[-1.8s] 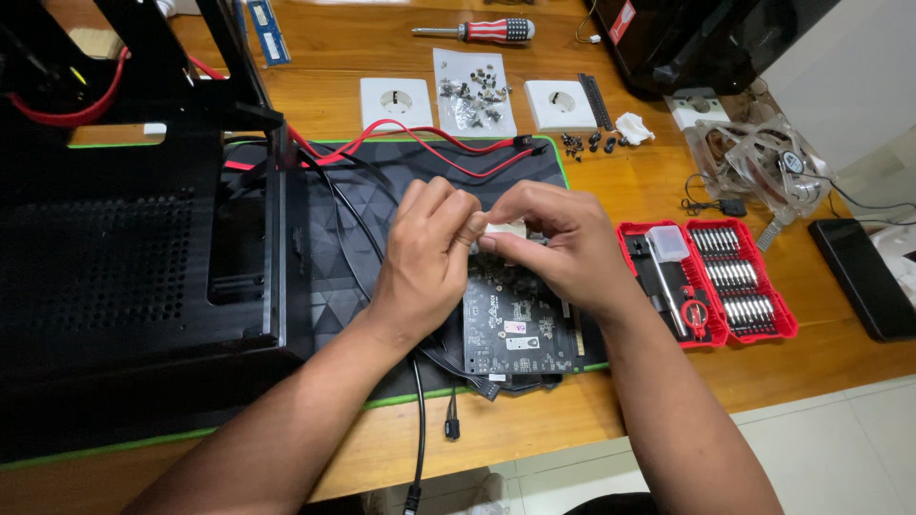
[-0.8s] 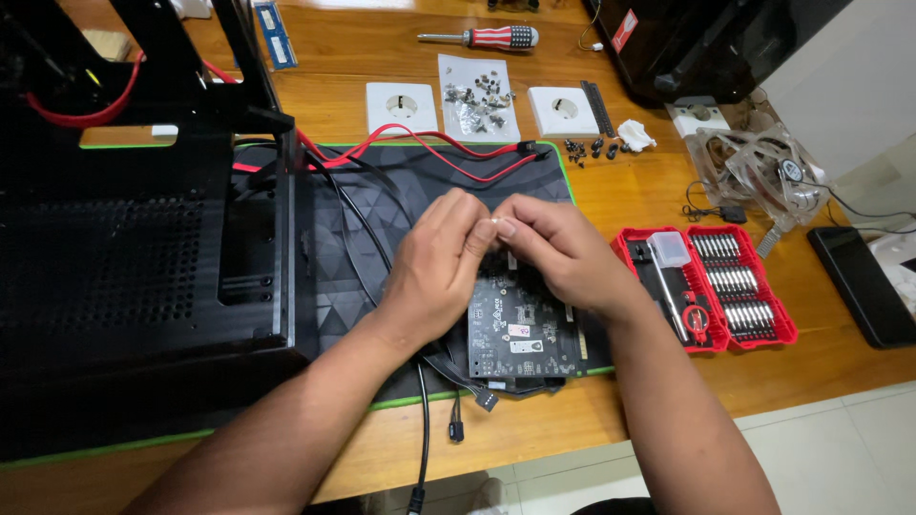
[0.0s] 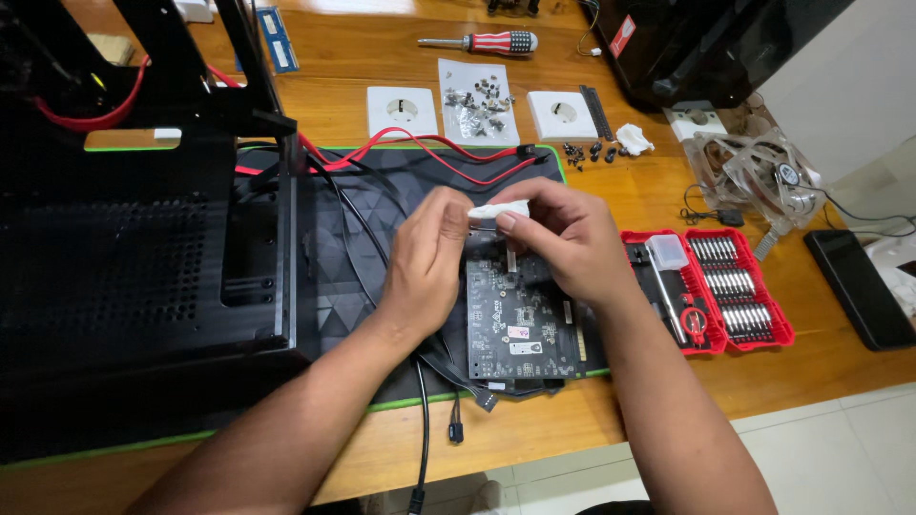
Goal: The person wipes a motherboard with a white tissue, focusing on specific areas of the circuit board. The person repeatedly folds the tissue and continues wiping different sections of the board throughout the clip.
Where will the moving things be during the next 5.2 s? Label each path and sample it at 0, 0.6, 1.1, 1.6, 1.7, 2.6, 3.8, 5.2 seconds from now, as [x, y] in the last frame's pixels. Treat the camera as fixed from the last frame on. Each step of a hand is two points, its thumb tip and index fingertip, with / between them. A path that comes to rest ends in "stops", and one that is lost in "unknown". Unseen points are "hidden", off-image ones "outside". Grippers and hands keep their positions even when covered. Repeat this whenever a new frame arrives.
white folded tissue: [499, 210] [502, 203] [502, 201] [519, 204] [518, 206] [507, 211] [500, 215] [518, 236]
left hand: [455, 199]/[470, 230] [477, 204]/[475, 205] [480, 211]/[476, 219] [464, 218]/[471, 203] [467, 226]/[477, 210] [467, 230]/[478, 214] [463, 229]/[480, 218] [466, 231]/[486, 224]
right hand: [500, 219]/[492, 204] [492, 221]/[488, 197] [486, 219]/[485, 205] [512, 214]/[514, 212] [516, 220]/[518, 217] [511, 226]/[507, 218] [504, 231]/[501, 224] [510, 245]/[503, 239]

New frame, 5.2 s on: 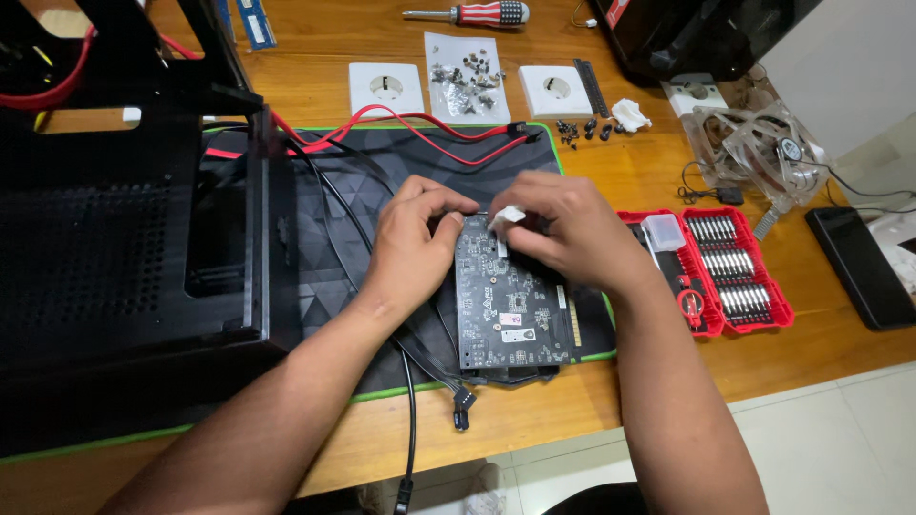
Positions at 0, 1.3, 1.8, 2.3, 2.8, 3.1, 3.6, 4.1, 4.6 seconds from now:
white folded tissue: [507, 217] [509, 219] [512, 216] [524, 215] [518, 215] [501, 215] [517, 214] [520, 217] [533, 209]
dark circuit board: [515, 293] [516, 292] [518, 293] [498, 296] stops
left hand: [454, 214]/[475, 205] [454, 214]/[473, 205] [454, 214]/[476, 206] [447, 212]/[469, 211] [456, 215]/[472, 213] [453, 215]/[470, 211] [453, 215]/[468, 213] [455, 218]/[473, 212] [477, 228]/[488, 216]
right hand: [499, 227]/[491, 221] [500, 228]/[500, 228] [504, 229]/[504, 224] [506, 224]/[500, 214] [499, 222]/[499, 218] [490, 219]/[487, 215] [504, 220]/[501, 216] [504, 224]/[502, 224] [513, 220]/[516, 215]

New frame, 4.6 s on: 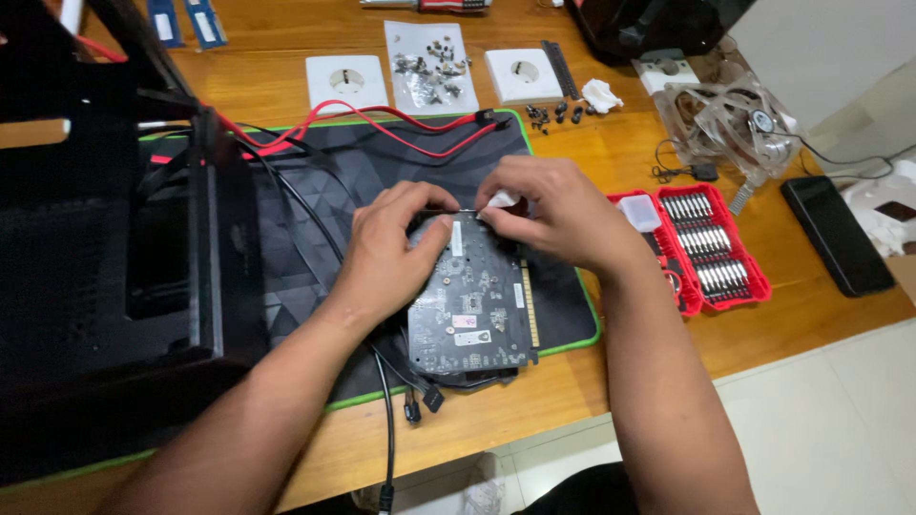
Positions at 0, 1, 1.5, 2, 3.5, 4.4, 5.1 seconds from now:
white folded tissue: [501, 200] [496, 206] [503, 211] [510, 222] [503, 220] [497, 223] [487, 231]
left hand: [447, 222]/[458, 210] [457, 234]/[462, 206] [457, 235]/[465, 208] [458, 245]/[465, 215] [470, 272]/[473, 217] stops
right hand: [481, 213]/[484, 207] [477, 224]/[481, 213] [482, 224]/[483, 206] [485, 228]/[485, 218] [479, 227]/[485, 223] [473, 233]/[474, 228] [461, 237]/[465, 235]

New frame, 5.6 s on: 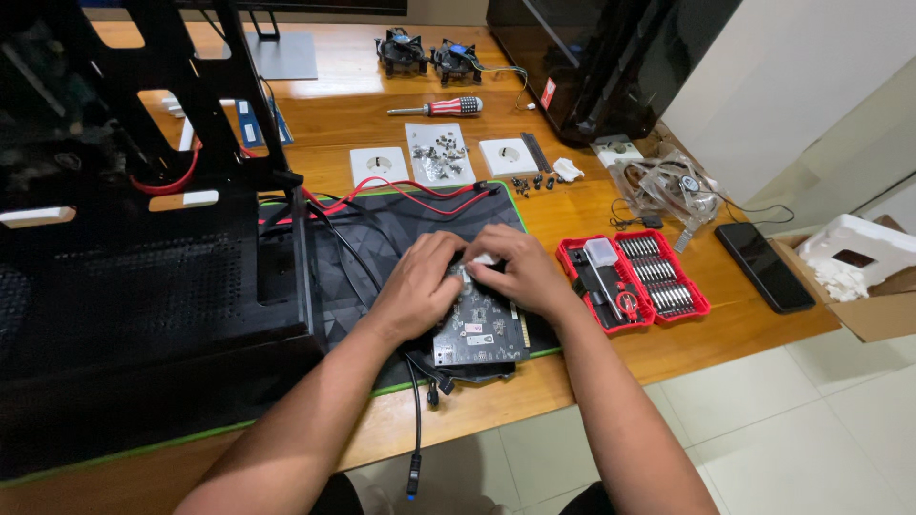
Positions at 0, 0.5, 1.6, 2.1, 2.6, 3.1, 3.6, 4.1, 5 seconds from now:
left hand: [456, 277]/[468, 255] [437, 265]/[469, 250] [432, 258]/[460, 247] stops
right hand: [464, 266]/[466, 264] [466, 274]/[468, 273] [460, 272]/[466, 269] [460, 275]/[466, 271] [464, 271]/[468, 265] [463, 263]/[470, 262] [473, 271]/[476, 266] [472, 264]/[475, 259] [488, 280]/[490, 275]

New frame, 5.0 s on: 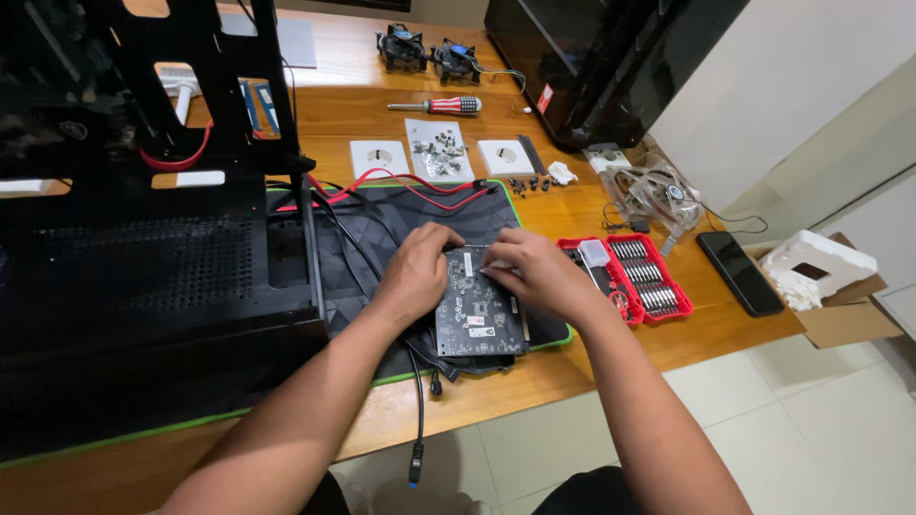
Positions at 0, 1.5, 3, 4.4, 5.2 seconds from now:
white folded tissue: [495, 265] [485, 256] [487, 253] [496, 243] [520, 239]
right hand: [490, 275]/[492, 270] [475, 265]/[480, 262] [477, 262]/[483, 259] [490, 252]/[491, 248] [508, 248]/[508, 243]

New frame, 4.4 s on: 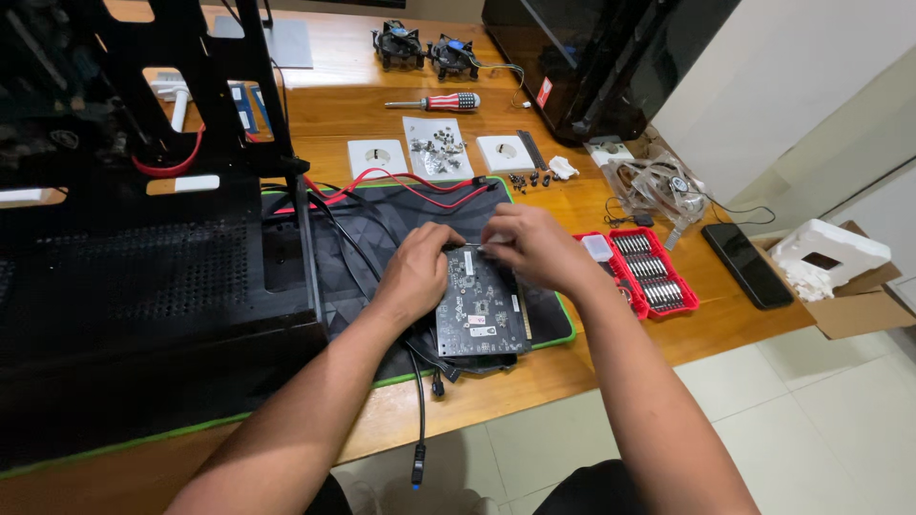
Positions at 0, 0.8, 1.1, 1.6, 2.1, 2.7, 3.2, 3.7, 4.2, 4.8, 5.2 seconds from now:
white folded tissue: [495, 240] [520, 236] [524, 244] [511, 236] [514, 237] [515, 246] [547, 232] [505, 248] [516, 240] [528, 235] [506, 250]
left hand: [438, 253]/[462, 243] [437, 253]/[461, 245] [437, 255]/[462, 244] [437, 253]/[463, 243] [438, 253]/[463, 242] [452, 250]/[464, 244] [485, 260]/[494, 256] [470, 250]/[478, 247] stops
right hand: [489, 249]/[490, 245] [508, 245]/[508, 240] [514, 253]/[513, 248] [504, 242]/[503, 240] [504, 244]/[504, 237] [505, 255]/[501, 248] [530, 230]/[532, 222] [510, 251]/[501, 246] [524, 243]/[516, 233] [528, 245]/[530, 227] [517, 255]/[504, 247]

